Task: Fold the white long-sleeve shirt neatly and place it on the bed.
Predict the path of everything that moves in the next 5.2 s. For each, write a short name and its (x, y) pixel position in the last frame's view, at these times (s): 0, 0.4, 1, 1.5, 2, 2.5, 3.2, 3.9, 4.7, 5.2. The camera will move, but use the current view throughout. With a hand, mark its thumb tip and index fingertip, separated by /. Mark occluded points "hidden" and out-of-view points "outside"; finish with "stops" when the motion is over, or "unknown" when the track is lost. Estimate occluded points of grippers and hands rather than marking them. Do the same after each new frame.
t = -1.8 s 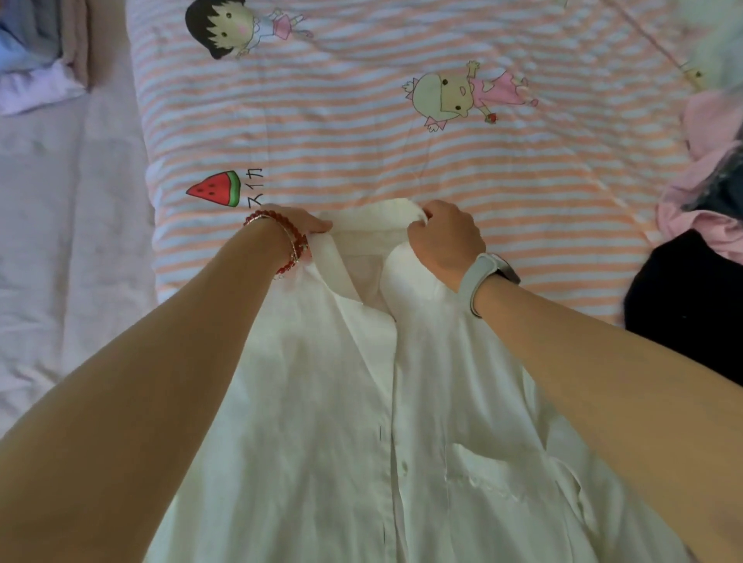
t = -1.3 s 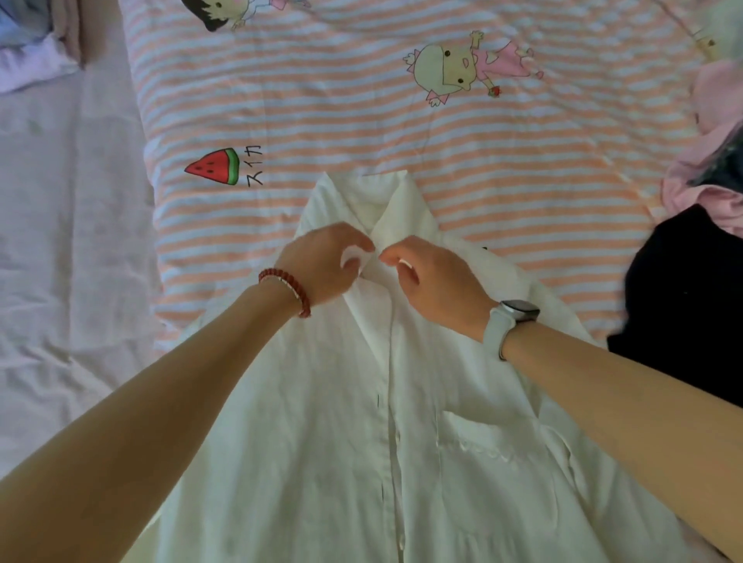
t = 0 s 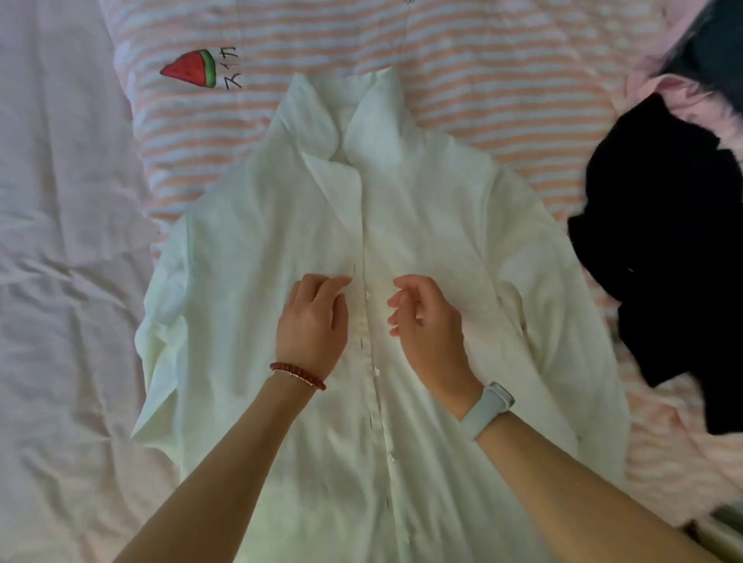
white long-sleeve shirt: (371, 342) (372, 357) (379, 372) (391, 379) (390, 376) (394, 367) (511, 350) (550, 392) (334, 415) (334, 413)
left hand: (334, 300)/(344, 286) (364, 338)/(356, 338) (367, 338)/(372, 341) (399, 391)/(390, 346) (407, 424)/(393, 370) (514, 360)/(503, 311) (663, 237)/(676, 195) (590, 233)/(582, 221) (282, 428)/(284, 446) (224, 414)/(234, 418)
right hand: (402, 303)/(389, 295) (374, 439)/(377, 431) (385, 516)/(391, 515) outside outside/(456, 562) (616, 423)/(613, 422) outside outside (359, 489)/(351, 451) (413, 427)/(399, 431)

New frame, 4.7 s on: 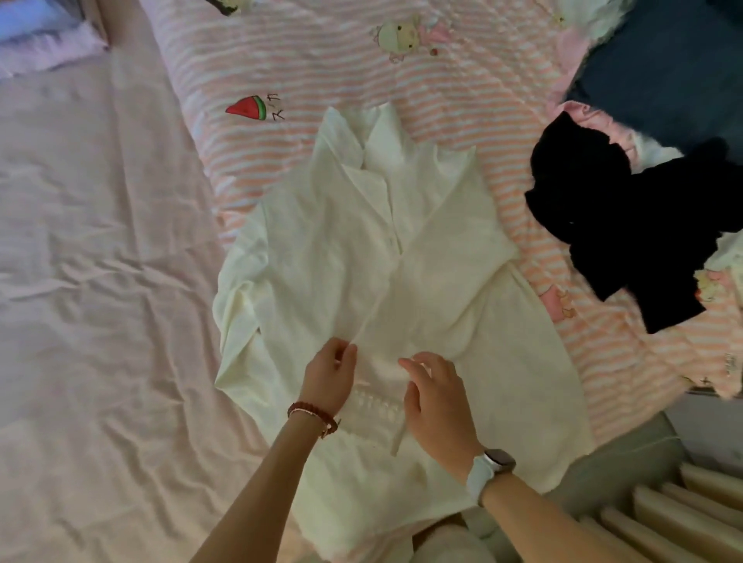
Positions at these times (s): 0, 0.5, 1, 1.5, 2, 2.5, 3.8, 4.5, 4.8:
white long-sleeve shirt: (389, 319) (387, 323) (389, 323) (396, 323) (397, 314) (394, 313) (394, 319) (403, 316) (412, 313)
left hand: (348, 342)/(352, 354) (300, 339)/(306, 346) (301, 369)/(295, 374) (223, 382)/(227, 388) (169, 407)/(168, 411) (31, 419)/(37, 422) (266, 235)/(270, 234) (320, 212)/(310, 190) (367, 295)/(354, 268)
right hand: (411, 381)/(400, 356) (441, 339)/(433, 338) (415, 366)/(427, 354) (312, 390)/(300, 359) (303, 371)/(296, 340) (289, 354)/(282, 334) (418, 315)/(414, 317) (482, 273)/(487, 280) (513, 284)/(517, 305)

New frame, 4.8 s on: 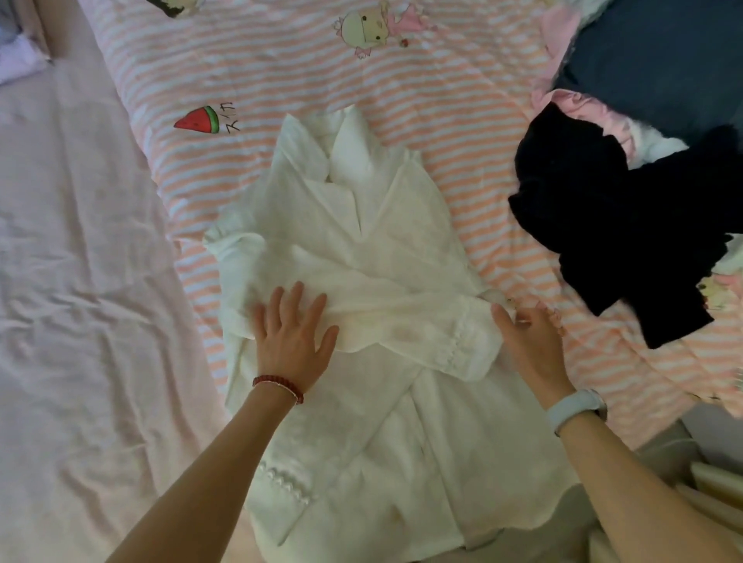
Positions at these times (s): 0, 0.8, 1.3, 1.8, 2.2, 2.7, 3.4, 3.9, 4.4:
white long-sleeve shirt: (383, 342) (384, 345) (364, 322) (359, 313) (358, 305) (351, 292) (353, 280) (391, 383) (393, 405)
left hand: (334, 325)/(320, 294) (233, 256)/(206, 244) (192, 200)/(199, 214) (196, 221)/(190, 208) (186, 195)/(197, 225) (233, 168)/(232, 175) (262, 147)/(253, 151) (303, 342)/(300, 325) (355, 457)/(341, 470)
right hand: (493, 307)/(498, 329) (391, 286)/(384, 265) (327, 250)/(335, 249) (333, 244)/(341, 250) (337, 242)/(343, 245) (373, 149)/(374, 143) (363, 135)/(371, 129) (430, 301)/(437, 296) (478, 400)/(461, 398)

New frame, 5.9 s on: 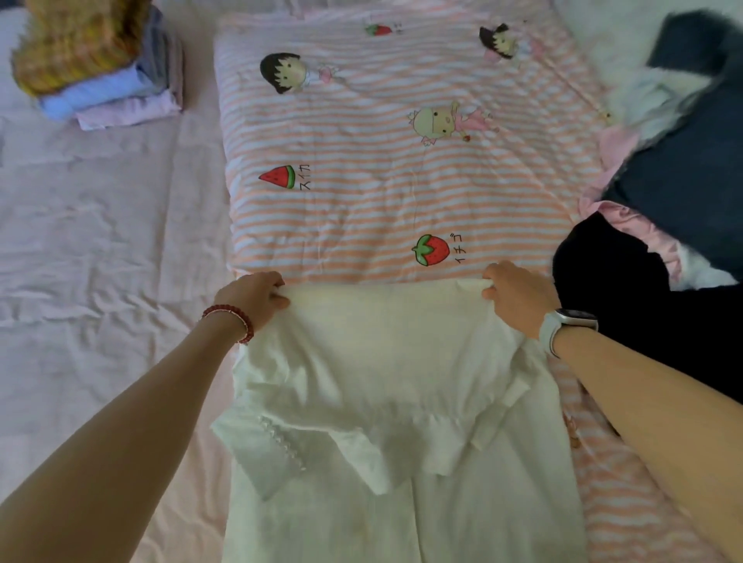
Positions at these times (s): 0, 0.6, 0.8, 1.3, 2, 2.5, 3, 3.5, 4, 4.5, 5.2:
white long-sleeve shirt: (395, 412) (398, 396) (392, 407) (394, 410) (388, 404) (385, 407) (381, 415) (310, 420) (296, 406) (297, 408) outside
left hand: (281, 287)/(277, 280) (270, 412)/(271, 414) (266, 491)/(279, 468) (324, 385)/(310, 342) (444, 429)/(431, 386) (442, 423)/(433, 377) (362, 398)/(370, 389) (269, 401)/(272, 417) (234, 387)/(227, 386) (247, 373)/(247, 381) outside
right hand: (490, 275)/(486, 267) (531, 408)/(526, 402) (527, 475)/(517, 462) (442, 384)/(439, 350) (532, 385)/(547, 386) (517, 385)/(525, 376) (448, 389)/(450, 353) (333, 411)/(321, 391) (327, 438)/(327, 394) (349, 380)/(358, 375) outside/(349, 538)

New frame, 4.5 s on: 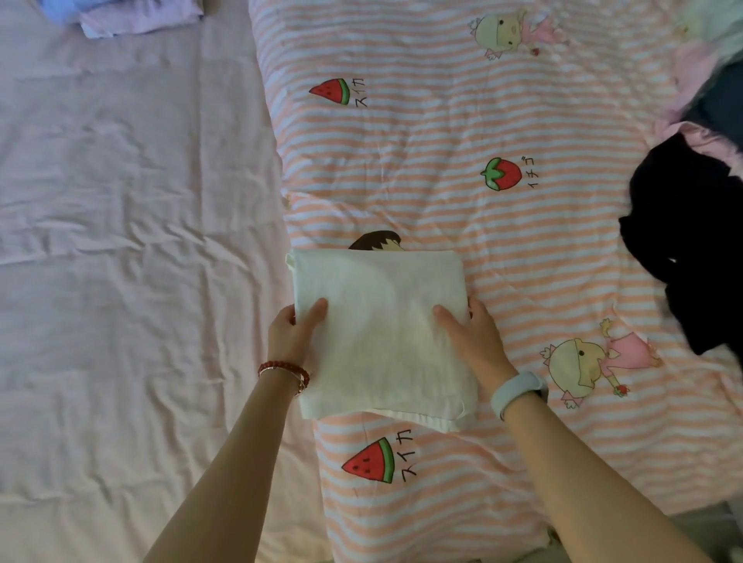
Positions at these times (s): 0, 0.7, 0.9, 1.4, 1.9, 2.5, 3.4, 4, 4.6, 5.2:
white long-sleeve shirt: (381, 334) (404, 541) outside outside outside outside outside outside outside outside
left hand: (326, 299)/(322, 309) (307, 555)/(293, 544) outside outside unknown
right hand: (435, 304)/(442, 300) (469, 493)/(469, 448) outside/(401, 535) outside outside outside outside outside outside outside

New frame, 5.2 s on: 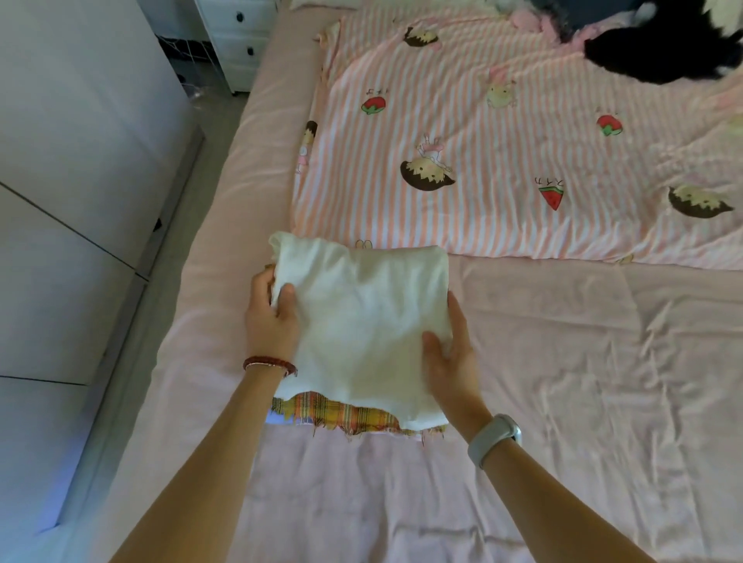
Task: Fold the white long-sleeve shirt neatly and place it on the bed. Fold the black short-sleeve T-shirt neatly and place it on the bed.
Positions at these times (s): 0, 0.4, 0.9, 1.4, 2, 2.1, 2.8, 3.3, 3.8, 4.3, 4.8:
left hand: (285, 287)/(278, 272) (340, 296)/(334, 262) (352, 305)/(346, 273) (534, 388)/(518, 350) outside outside outside outside outside outside (703, 43)/(678, 44)
right hand: (429, 339)/(446, 295) (394, 311)/(392, 274) (383, 313)/(383, 280) (715, 426)/(692, 384) outside outside outside outside outside outside outside

